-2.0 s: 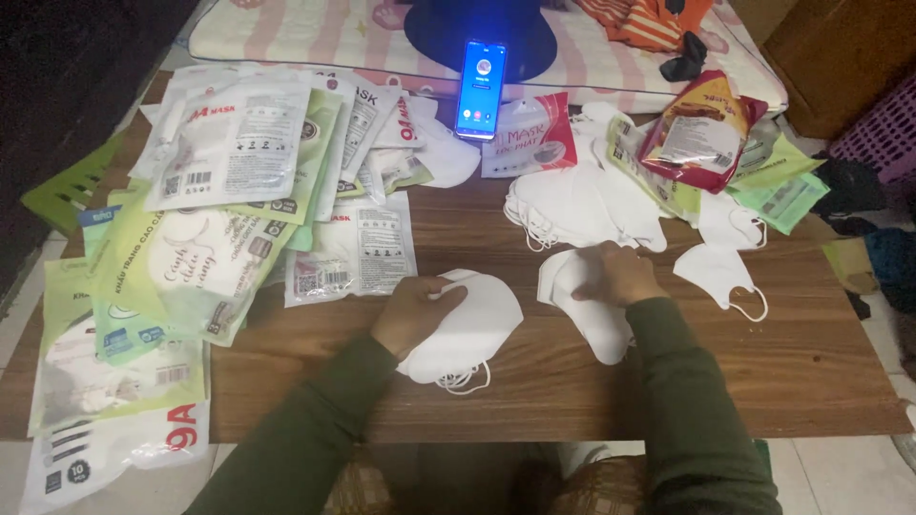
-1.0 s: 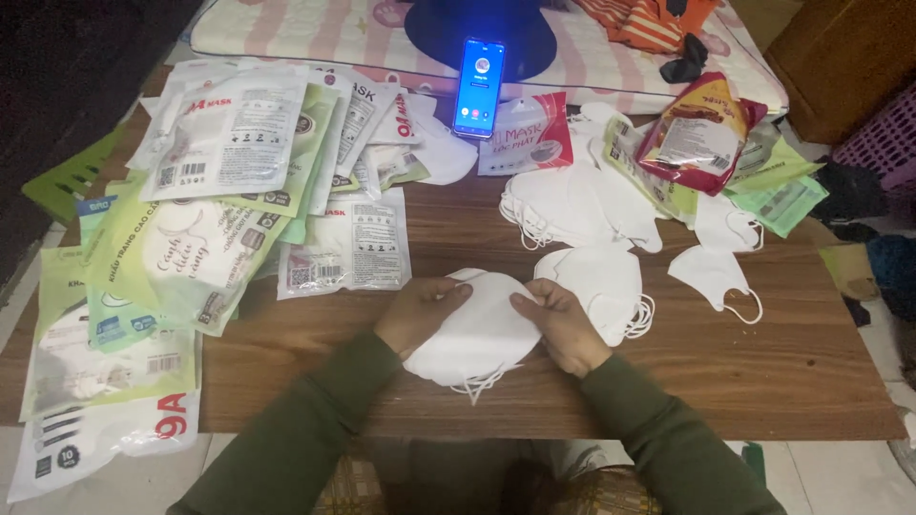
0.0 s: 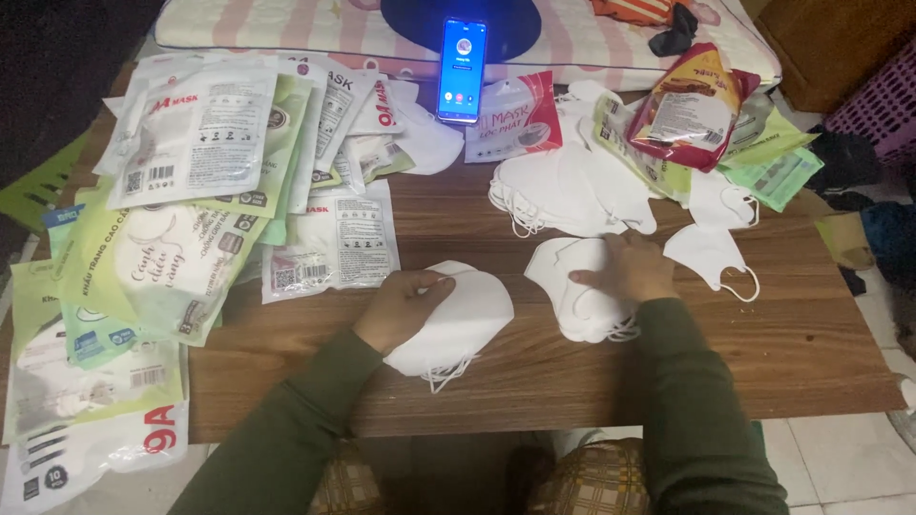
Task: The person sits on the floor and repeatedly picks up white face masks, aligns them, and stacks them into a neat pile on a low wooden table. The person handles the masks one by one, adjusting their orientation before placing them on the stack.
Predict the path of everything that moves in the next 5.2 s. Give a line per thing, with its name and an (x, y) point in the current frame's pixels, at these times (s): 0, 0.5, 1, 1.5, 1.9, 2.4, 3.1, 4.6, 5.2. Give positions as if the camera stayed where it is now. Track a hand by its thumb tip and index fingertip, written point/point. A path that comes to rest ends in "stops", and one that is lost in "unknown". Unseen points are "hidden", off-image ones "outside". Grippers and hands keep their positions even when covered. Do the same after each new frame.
white face mask: (578, 285) (574, 293) (486, 313) (475, 315) (457, 311) (455, 315) hidden hidden hidden
white face mask: hidden hidden (583, 282) (583, 282) (583, 282) (567, 286) (455, 312) (435, 316) (440, 315)
right hand: (574, 277)/(604, 238) (595, 269)/(601, 254) (526, 279)/(526, 275) (508, 284)/(507, 285) (574, 274)/(590, 239) (584, 278)/(613, 246) (539, 270)/(543, 264) (592, 284)/(621, 255) (604, 278)/(613, 249)

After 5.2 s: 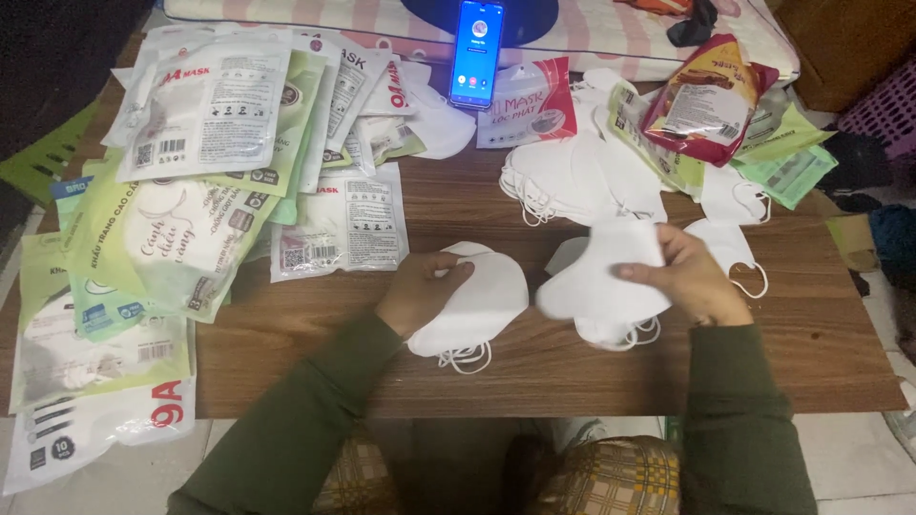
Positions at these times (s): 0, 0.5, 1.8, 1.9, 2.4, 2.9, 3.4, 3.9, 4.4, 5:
white face mask: (604, 283) (495, 310) (476, 308) (475, 311) (477, 312) hidden hidden hidden hidden hidden
white face mask: hidden (606, 281) (606, 281) (595, 287) (588, 317) (485, 327) (471, 326) (469, 317) (458, 297) (456, 297)
left hand: (464, 264)/(470, 268) (473, 265)/(474, 271) (472, 274)/(471, 270) (471, 276)/(469, 273) (477, 274)/(477, 267) (486, 279)/(489, 275) (486, 284)/(492, 279) (478, 280)/(481, 259) (453, 260)/(456, 246) (452, 262)/(453, 248)
right hand: (615, 272)/(625, 243) (514, 308)/(515, 284) (601, 277)/(633, 240) (601, 278)/(636, 247) (619, 286)/(615, 271) (523, 293)/(526, 285) (506, 298)/(520, 274) (518, 291)/(520, 277) (594, 272)/(612, 235) (613, 269)/(614, 254)

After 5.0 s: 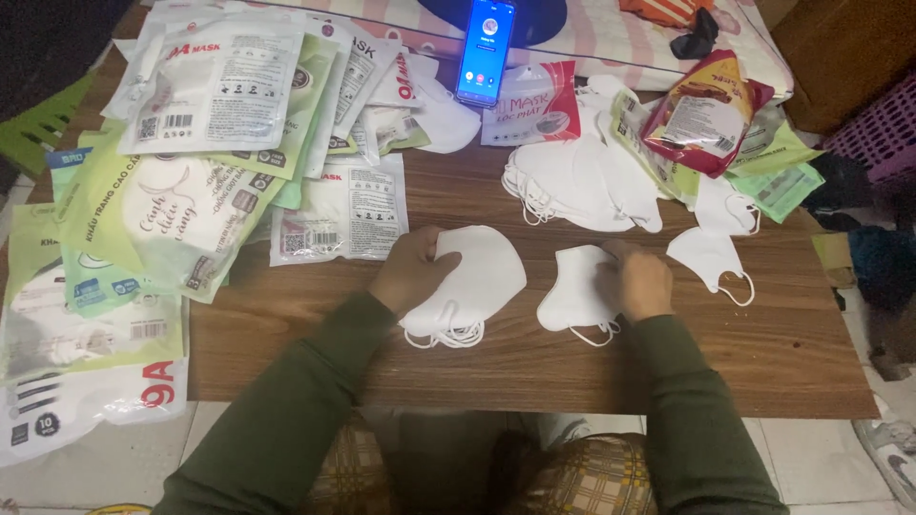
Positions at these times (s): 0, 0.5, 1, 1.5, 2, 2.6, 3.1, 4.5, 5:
stack of white face masks: (467, 280) (467, 280) (465, 282) (464, 281) (466, 292) (473, 299) (485, 293) (477, 301) (416, 204)
white face mask: (581, 288) (575, 292) (571, 290) (577, 277) (497, 307) (487, 300) (494, 292) hidden hidden
white face mask: hidden hidden hidden hidden (599, 279) (599, 279) (599, 279) (486, 309) hidden
left hand: (454, 251)/(454, 238) (455, 250)/(455, 237) (454, 251)/(459, 241) (451, 251)/(455, 241) (467, 263)/(471, 255) (473, 264)/(474, 260) (488, 269)/(484, 228) (504, 272)/(491, 277) (417, 200)/(416, 200)
right hand: (607, 269)/(608, 255) (606, 271)/(604, 264) (604, 281)/(608, 260) (618, 255)/(623, 247) (521, 273)/(526, 266) (513, 270)/(519, 267) (500, 270)/(507, 275) (499, 298)/(508, 285) (482, 261)/(482, 248)

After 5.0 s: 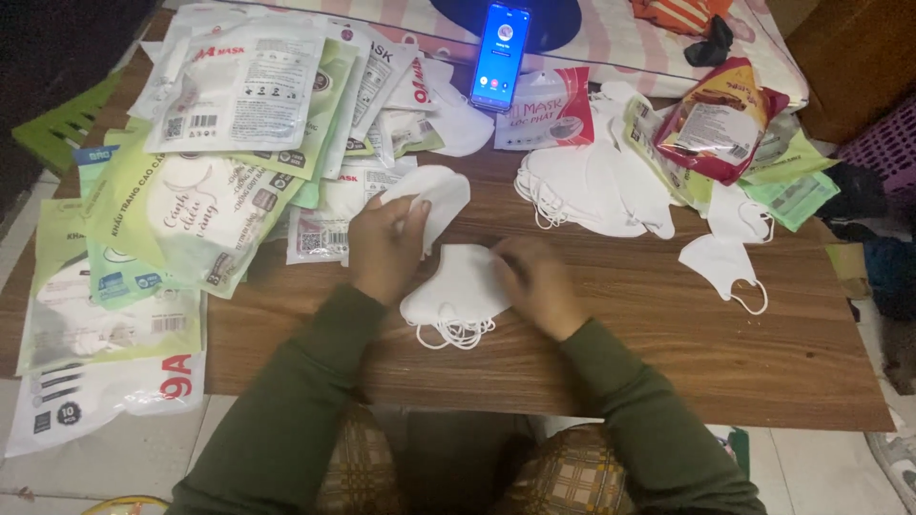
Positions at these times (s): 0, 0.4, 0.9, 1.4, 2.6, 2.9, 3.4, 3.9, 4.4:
stack of white face masks: (426, 207) (440, 234) (460, 251) (462, 250) (456, 256) (458, 255) (468, 290) (465, 298) (474, 310)
small stack of white face masks: (458, 289) (493, 288) (644, 299) (667, 285) stops
white face mask: hidden hidden (643, 195) (642, 187) (529, 278) (537, 270) (524, 290) (496, 323) (486, 316)
left hand: (428, 203)/(426, 204) (429, 207)/(432, 211) (451, 220)/(454, 225) (455, 223)/(457, 227) (454, 225)/(458, 229) (458, 228)/(454, 228) (487, 258)/(477, 260) (488, 258)/(483, 290) (493, 279)/(494, 297)
right hand: (491, 265)/(491, 251) (451, 320)/(460, 294) (609, 273)/(619, 275) (624, 238)/(617, 212) (548, 273)/(560, 258) (550, 258)/(551, 228) (534, 273)/(523, 262) (522, 293)/(520, 277) (512, 290)/(519, 273)

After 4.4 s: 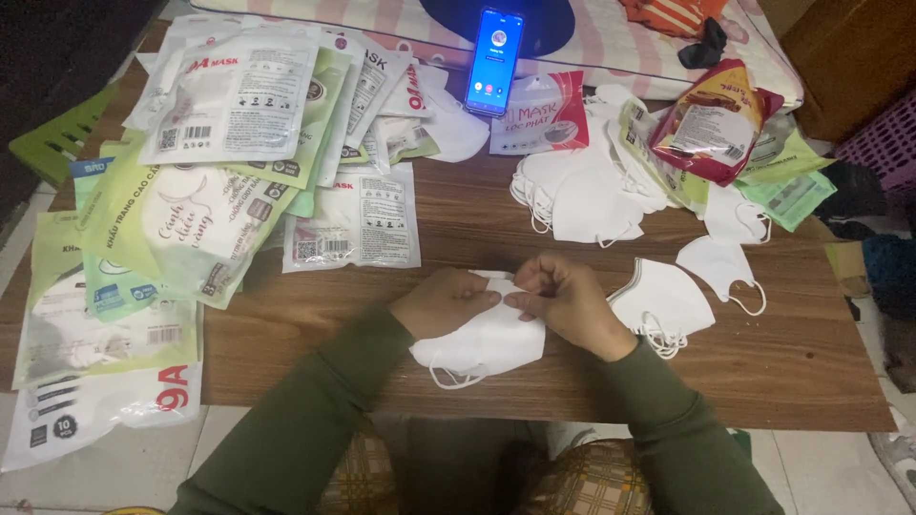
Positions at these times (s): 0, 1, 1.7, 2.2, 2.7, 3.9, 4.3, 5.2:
stack of white face masks: (472, 323) (457, 292) (457, 293) (456, 285) (465, 296) (478, 299) (483, 298) (469, 278)
white face mask: (484, 332) (460, 290) (460, 296) (458, 288) hidden hidden hidden hidden
white face mask: (595, 205) (592, 210) (544, 293) (540, 263) (506, 310) (504, 299) (494, 299) (470, 279)
left hand: (492, 292)/(493, 309) (464, 260)/(454, 260) (459, 252)/(456, 254) (457, 251)/(446, 249) (476, 256)/(473, 259) (480, 257)/(483, 270) (484, 262)/(487, 274) (468, 245)/(459, 247)
right hand: (511, 302)/(517, 284) (572, 232)/(589, 202) (558, 282)/(574, 256) (555, 272)/(569, 249) (491, 284)/(507, 228) (529, 281)/(536, 282) (518, 281)/(522, 284) (572, 239)/(583, 232)

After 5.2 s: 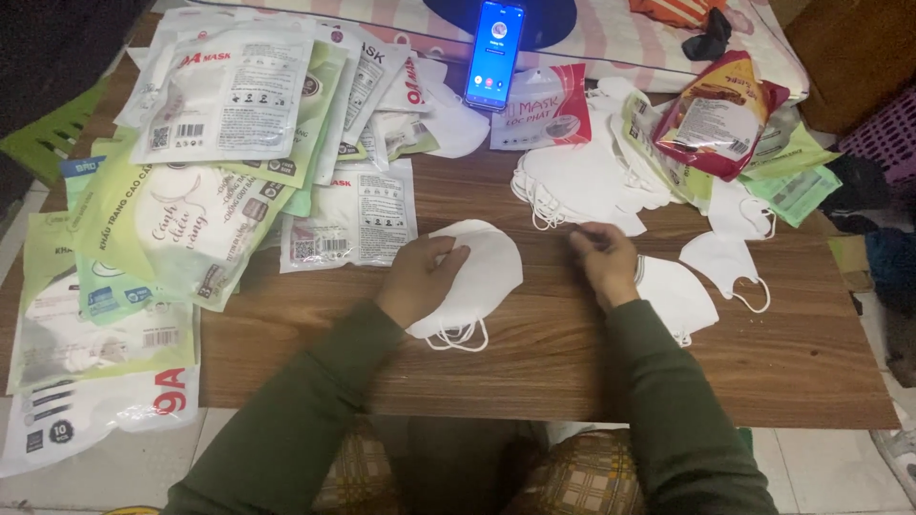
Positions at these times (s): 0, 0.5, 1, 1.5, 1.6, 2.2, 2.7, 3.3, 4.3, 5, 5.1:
stack of white face masks: (468, 279) (465, 277) (465, 274) (472, 280) (472, 281) (460, 282) (474, 288) (474, 262) (510, 262) (502, 265) (509, 264)
bunch of white face masks: (574, 186) (569, 183) (582, 240) (590, 286) (586, 296) (586, 296) (586, 296) (586, 278) (613, 273) stops
white face mask: hidden hidden hidden (571, 271) (574, 270) (531, 274) (491, 285) (479, 263) hidden hidden hidden
left hand: (467, 246)/(458, 247) (457, 238)/(454, 244) (456, 237)/(461, 244) (466, 249)/(466, 254) (466, 249)/(465, 253) (468, 243)/(462, 246) (474, 248)/(473, 252) (474, 251)/(475, 241) (477, 249)/(481, 231) (501, 283)/(474, 263) (502, 278)/(480, 258)
right hand: (572, 238)/(583, 230) (580, 202)/(623, 201) (611, 231)/(616, 224) (601, 269)/(607, 250) (601, 263)/(607, 248) (570, 254)/(571, 253) (530, 272)/(532, 271) (548, 308)/(547, 288) (505, 294)/(522, 247) (503, 292)/(510, 272) (507, 284)/(514, 271)

